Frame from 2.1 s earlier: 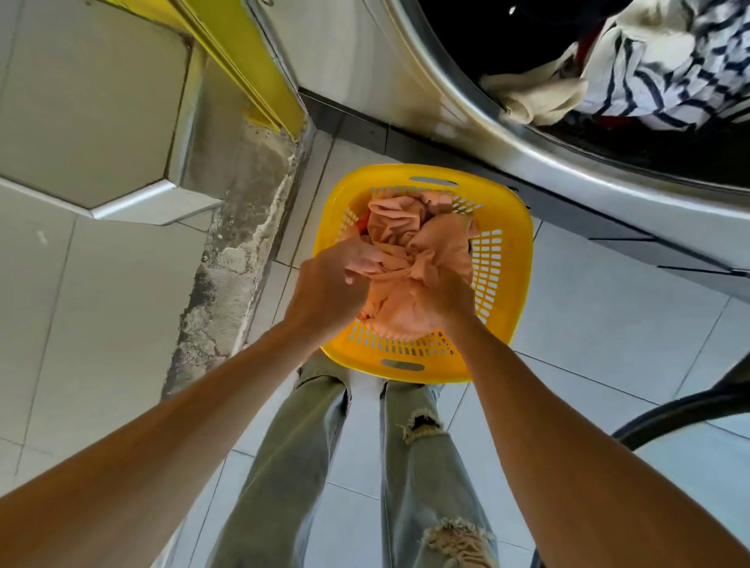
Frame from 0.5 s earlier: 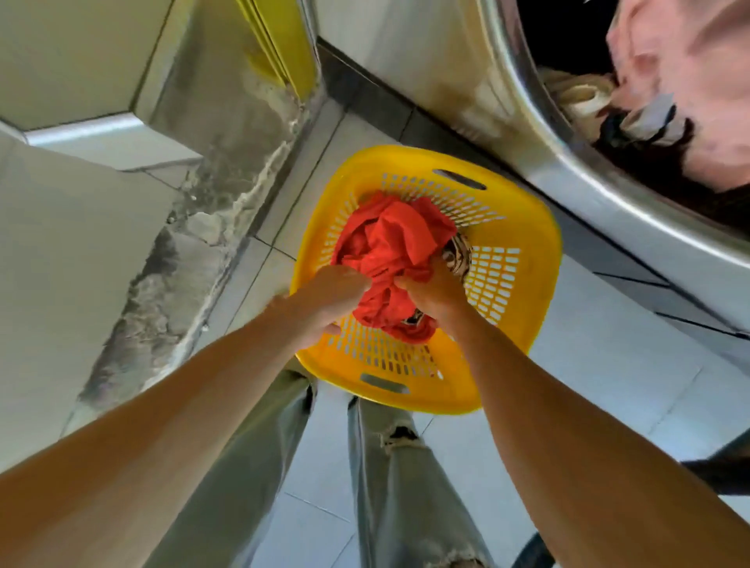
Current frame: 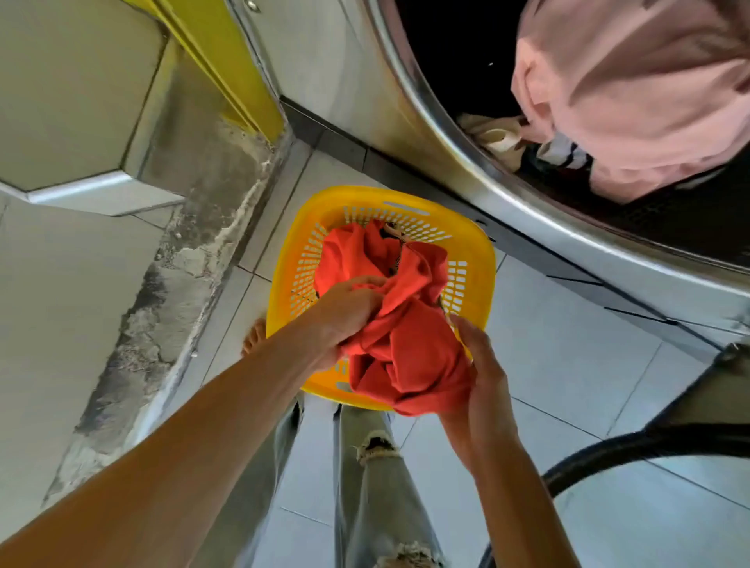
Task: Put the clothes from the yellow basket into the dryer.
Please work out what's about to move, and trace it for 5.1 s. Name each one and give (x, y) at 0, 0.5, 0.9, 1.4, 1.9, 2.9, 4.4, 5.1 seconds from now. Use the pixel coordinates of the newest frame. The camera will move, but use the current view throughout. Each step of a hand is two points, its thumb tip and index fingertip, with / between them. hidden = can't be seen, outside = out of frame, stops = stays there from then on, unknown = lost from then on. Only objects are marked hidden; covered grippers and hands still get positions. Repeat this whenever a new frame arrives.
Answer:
red garment: (393, 316) (699, 255) (745, 69) (727, 82) stops
black and cream patterned garment: (393, 231) (393, 231) (393, 231) (379, 274) (367, 282) outside stops
off-white towel: hidden hidden hidden hidden hidden (374, 282) outside (569, 26)
left hand: (404, 305)/(416, 297) outside/(731, 81) (492, 209)/(486, 189) (354, 296)/(347, 283) (365, 254)/(359, 275) (364, 269)/(374, 274) outside (328, 314)/(313, 263)
right hand: (448, 320)/(425, 310) outside outside (360, 308)/(402, 254) (391, 303)/(379, 290) (415, 234)/(412, 225) outside (463, 345)/(475, 294)

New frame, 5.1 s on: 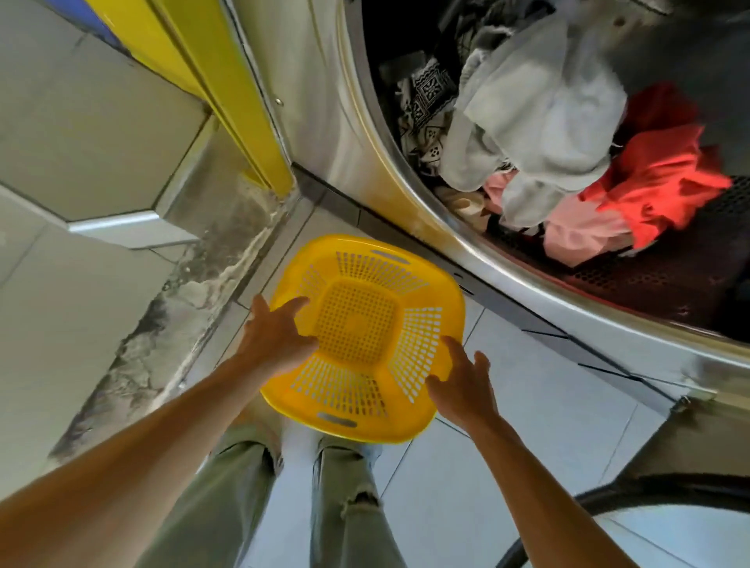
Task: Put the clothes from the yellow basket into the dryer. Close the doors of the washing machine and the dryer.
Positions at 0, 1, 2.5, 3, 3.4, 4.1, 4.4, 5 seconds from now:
yellow plastic laundry basket: (361, 337) (9, 357) outside stops
round glass dryer door: (656, 533) (656, 533) (656, 533) outside outside outside outside outside
left hand: (314, 343)/(305, 298) outside outside/(209, 505) unknown
right hand: (434, 380)/(447, 335) (70, 299)/(17, 256) outside/(336, 523) unknown

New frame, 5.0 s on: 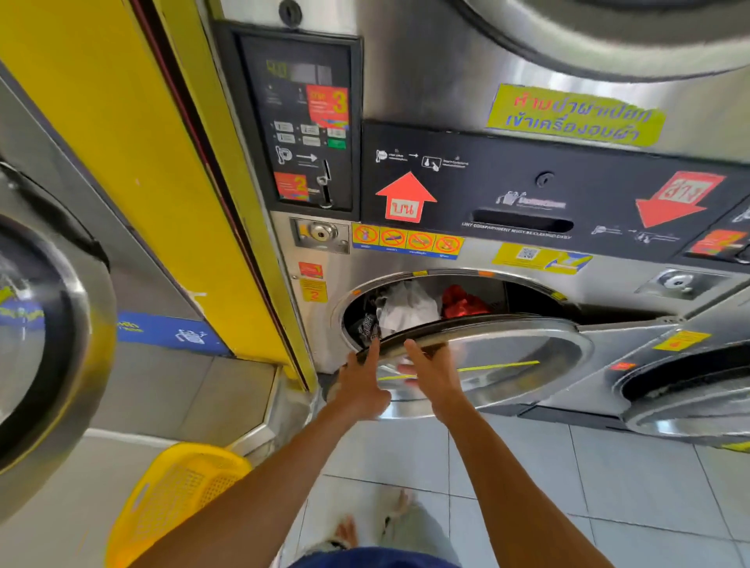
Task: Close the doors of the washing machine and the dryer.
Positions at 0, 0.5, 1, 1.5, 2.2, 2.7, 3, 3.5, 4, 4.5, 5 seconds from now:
round glass dryer door: (469, 369) (462, 348) (465, 349) (469, 349) (456, 312) (456, 312) (456, 312) (456, 312) (456, 312) (456, 312) hidden
round steel washing machine door: (29, 334) (29, 334) (29, 334) (29, 334) (29, 334) (29, 334) (29, 334) (29, 334) (1, 319) outside outside
left hand: (383, 392)/(375, 337) (365, 314)/(366, 315) (370, 300)/(372, 296) (365, 296)/(367, 301) (337, 348)/(339, 348) (281, 406)/(287, 407) (223, 480)/(225, 456) outside outside outside outside
right hand: (406, 343)/(405, 347) (403, 294)/(396, 300) (401, 287)/(399, 302) (399, 285)/(396, 301) (401, 346)/(395, 355) (343, 389)/(342, 396) (270, 451)/(265, 454) (9, 563)/(15, 561) outside outside outside

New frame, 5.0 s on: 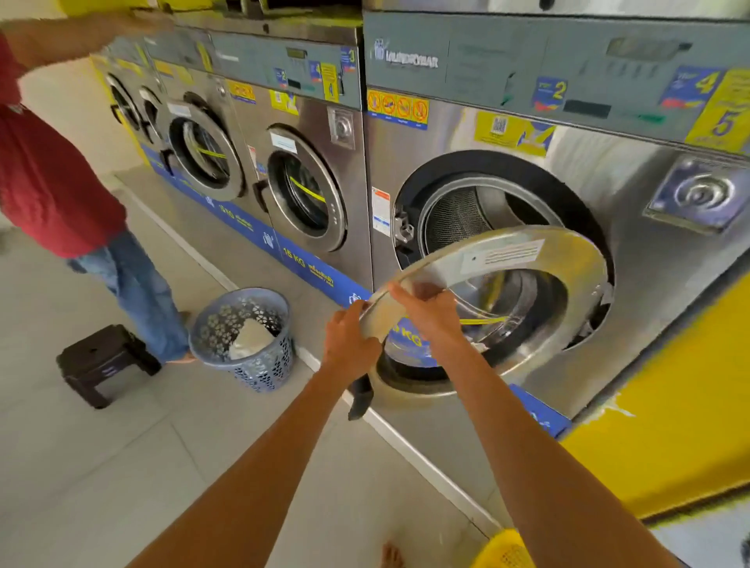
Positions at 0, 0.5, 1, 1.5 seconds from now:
round steel washing machine door: (486, 314) (496, 292) (510, 277) (519, 278)
left hand: (372, 338)/(372, 311) (380, 261)/(369, 224) (397, 225)/(396, 189) (404, 217)/(407, 179)
right hand: (388, 280)/(411, 288) (414, 221)/(414, 242) (445, 182)/(442, 201) (454, 177)/(450, 195)

